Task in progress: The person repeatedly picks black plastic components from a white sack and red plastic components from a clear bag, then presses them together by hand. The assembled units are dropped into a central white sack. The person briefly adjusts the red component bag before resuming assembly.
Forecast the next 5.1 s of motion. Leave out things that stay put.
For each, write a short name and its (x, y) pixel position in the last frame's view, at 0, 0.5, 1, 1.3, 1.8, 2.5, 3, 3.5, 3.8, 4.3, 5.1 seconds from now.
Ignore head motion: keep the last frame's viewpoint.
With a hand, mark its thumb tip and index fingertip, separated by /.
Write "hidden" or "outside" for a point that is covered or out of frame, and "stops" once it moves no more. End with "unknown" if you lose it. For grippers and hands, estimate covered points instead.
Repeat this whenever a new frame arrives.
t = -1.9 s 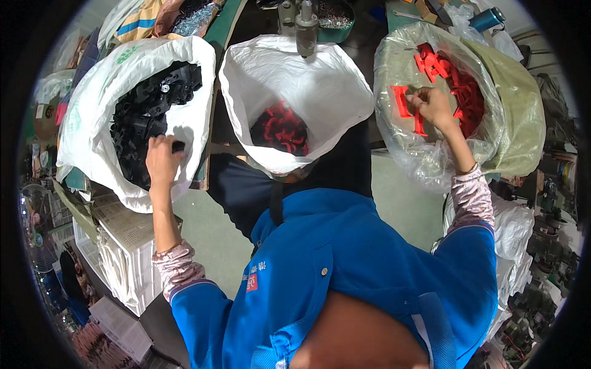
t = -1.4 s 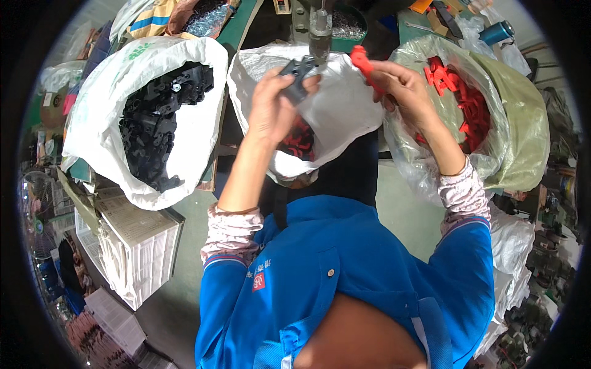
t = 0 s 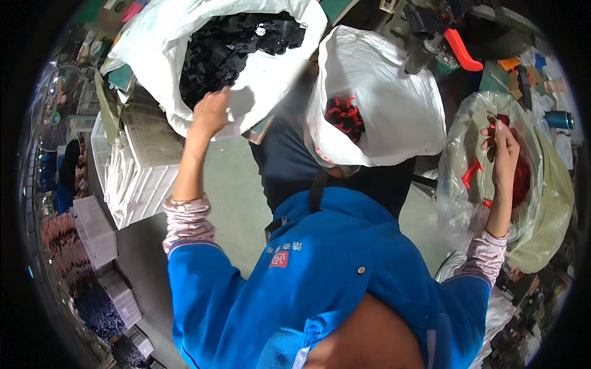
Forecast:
black plastic component: hidden (217, 78) (397, 78) (399, 68) (425, 19) (412, 21) (412, 21) hidden hidden hidden hidden
red plastic lever: (472, 173) (470, 170) (458, 93) (432, 71) (463, 36) (454, 50) (454, 50) hidden hidden hidden hidden
white sack of black components: (222, 55) (222, 55) (222, 55) (222, 55) (222, 55) (222, 55) (222, 55) (222, 55) (218, 49) (236, 30) (245, 41)
white sack of assembled units: (377, 100) (377, 100) (377, 100) (377, 100) (377, 100) (377, 100) (380, 98) (363, 94) (364, 94) (372, 100) (372, 100)
left hand: (224, 107)/(227, 95) (209, 75)/(216, 67) (398, 62)/(407, 65) (409, 58)/(413, 59) (437, 8)/(437, 16) (378, 117)/(377, 104) (370, 167)/(378, 151) (320, 87)/(318, 76) (215, 1)/(230, 1) outside (369, 58)/(374, 56)
right hand: (497, 120)/(487, 114) (474, 167)/(480, 176) (463, 100)/(453, 94) (435, 79)/(426, 72) (456, 36)/(453, 34) (431, 163)/(416, 164) (428, 137)/(419, 149) (397, 116)/(392, 128) (419, 136)/(404, 146) (423, 151)/(408, 154) (499, 195)/(497, 192)

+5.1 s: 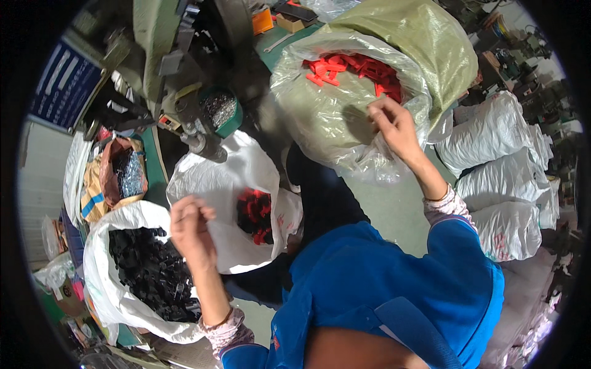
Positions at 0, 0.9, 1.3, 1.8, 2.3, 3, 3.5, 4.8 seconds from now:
green sack with clear liner of red components: (374, 88) (375, 90) (375, 88) (375, 88) (370, 83) (369, 87) (368, 92) (415, 39)
left hand: (191, 207)/(192, 199) (275, 115)/(258, 98) (280, 122)/(255, 109) (297, 134)/(285, 124) (261, 131)/(241, 108) (270, 139)/(267, 117) (262, 93)/(262, 93) (340, 114)/(353, 117)
right hand: (372, 112)/(369, 111) (430, 53)/(418, 54) (457, 78)/(437, 78) (442, 84)/(441, 97) (473, 88)/(465, 97) (468, 93)/(457, 91) (454, 114)/(446, 112) unknown

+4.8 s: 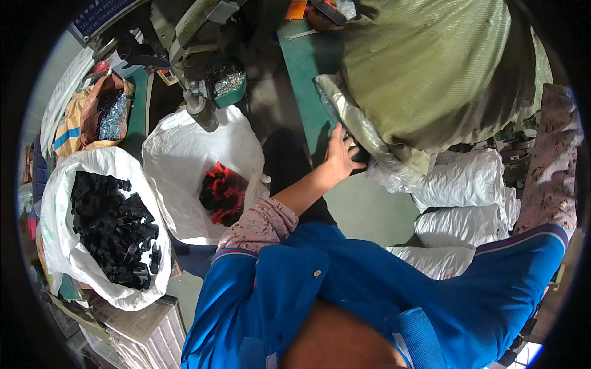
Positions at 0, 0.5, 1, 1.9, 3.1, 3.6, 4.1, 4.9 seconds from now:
green sack with clear liner of red components: (434, 78) (444, 65) (428, 48) (398, 42) (375, 70) (391, 60) (376, 58) (394, 61)
left hand: (340, 121)/(349, 127) (340, 70)/(373, 78) (321, 94)/(339, 97) (319, 91)/(330, 97) (313, 82)/(330, 85) (312, 100)/(319, 97) (321, 121)/(321, 93) (299, 98)/(319, 98)

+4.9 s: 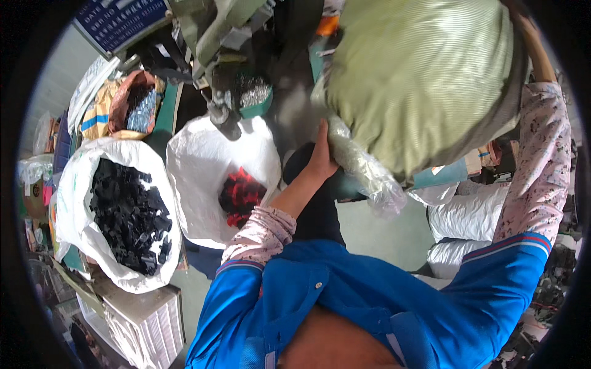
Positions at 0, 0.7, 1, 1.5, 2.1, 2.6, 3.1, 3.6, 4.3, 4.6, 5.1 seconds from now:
red plastic lever: hidden hidden hidden hidden hidden hidden hidden hidden (393, 63) (367, 140) (263, 183)
green sack with clear liner of red components: (420, 88) (421, 90) (427, 109) (419, 120) (417, 119) (419, 119) (420, 117) (412, 118) stops
left hand: (322, 118)/(343, 118) (310, 114)/(336, 111) (319, 114)/(346, 109) (339, 117)/(338, 111) (361, 112)/(338, 96) (348, 119)/(333, 105) (344, 114)/(335, 101) (329, 110)/(326, 100) (333, 123)/(327, 113) (325, 150)/(322, 133) (158, 200)/(145, 202)

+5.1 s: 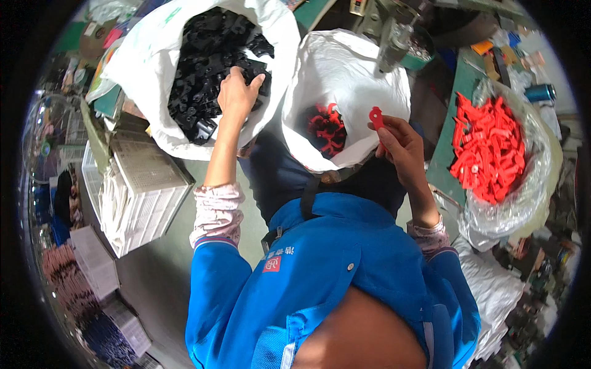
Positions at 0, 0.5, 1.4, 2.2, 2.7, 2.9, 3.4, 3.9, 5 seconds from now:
black plastic component: (251, 74) (294, 74) (383, 59) (404, 11) (404, 11) (404, 11) hidden hidden hidden
red plastic lever: (378, 125) (386, 113) (395, 66) (429, 54) (413, 33) (413, 33) hidden hidden hidden
black plastic component: hidden hidden hidden hidden (251, 52) (233, 39) (332, 63) (376, 73) (376, 26)
red plastic lever: hidden hidden hidden hidden hidden (465, 110) (466, 106) (421, 76) (421, 51)
left hand: (257, 77)/(240, 72) (263, 60)/(281, 51) (381, 56)/(383, 54) (274, 34)/(275, 33) (255, 51)/(256, 41) (248, 38)/(238, 30) (333, 56)/(341, 51) (387, 63)/(390, 63) (253, 48)/(241, 40)
right hand: (382, 130)/(378, 118) (394, 120)/(388, 110) (408, 73)/(399, 65) (460, 66)/(442, 58) (451, 135)/(451, 132) (472, 113)/(473, 106) (470, 115)/(474, 106) (424, 90)/(425, 77) (422, 120)/(426, 110)

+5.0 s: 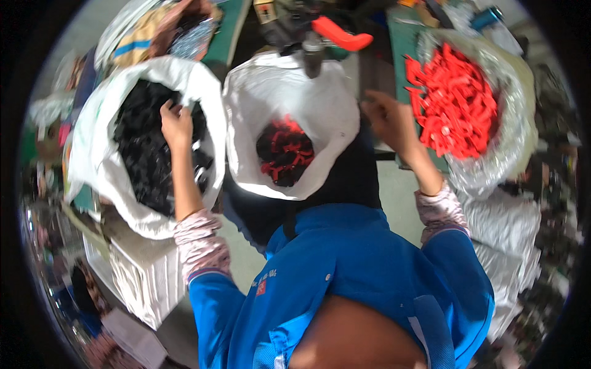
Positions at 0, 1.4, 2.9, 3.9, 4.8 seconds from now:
black plastic component: (175, 108) (295, 55) (283, 99) hidden hidden
red plastic lever: hidden (329, 50) (288, 94) hidden hidden
black plastic component: hidden hidden (166, 110) (297, 26) (267, 10)
red plastic lever: hidden hidden (455, 63) (335, 15) (322, 16)
left hand: (184, 105)/(171, 101) (287, 44)/(297, 36) (172, 118)/(166, 106) (291, 13)/(302, 17) (176, 117)/(177, 114)
right hand: (369, 108)/(370, 95) (334, 53)/(323, 42) (441, 64)/(439, 60) (333, 21)/(332, 11) (408, 65)/(415, 66)

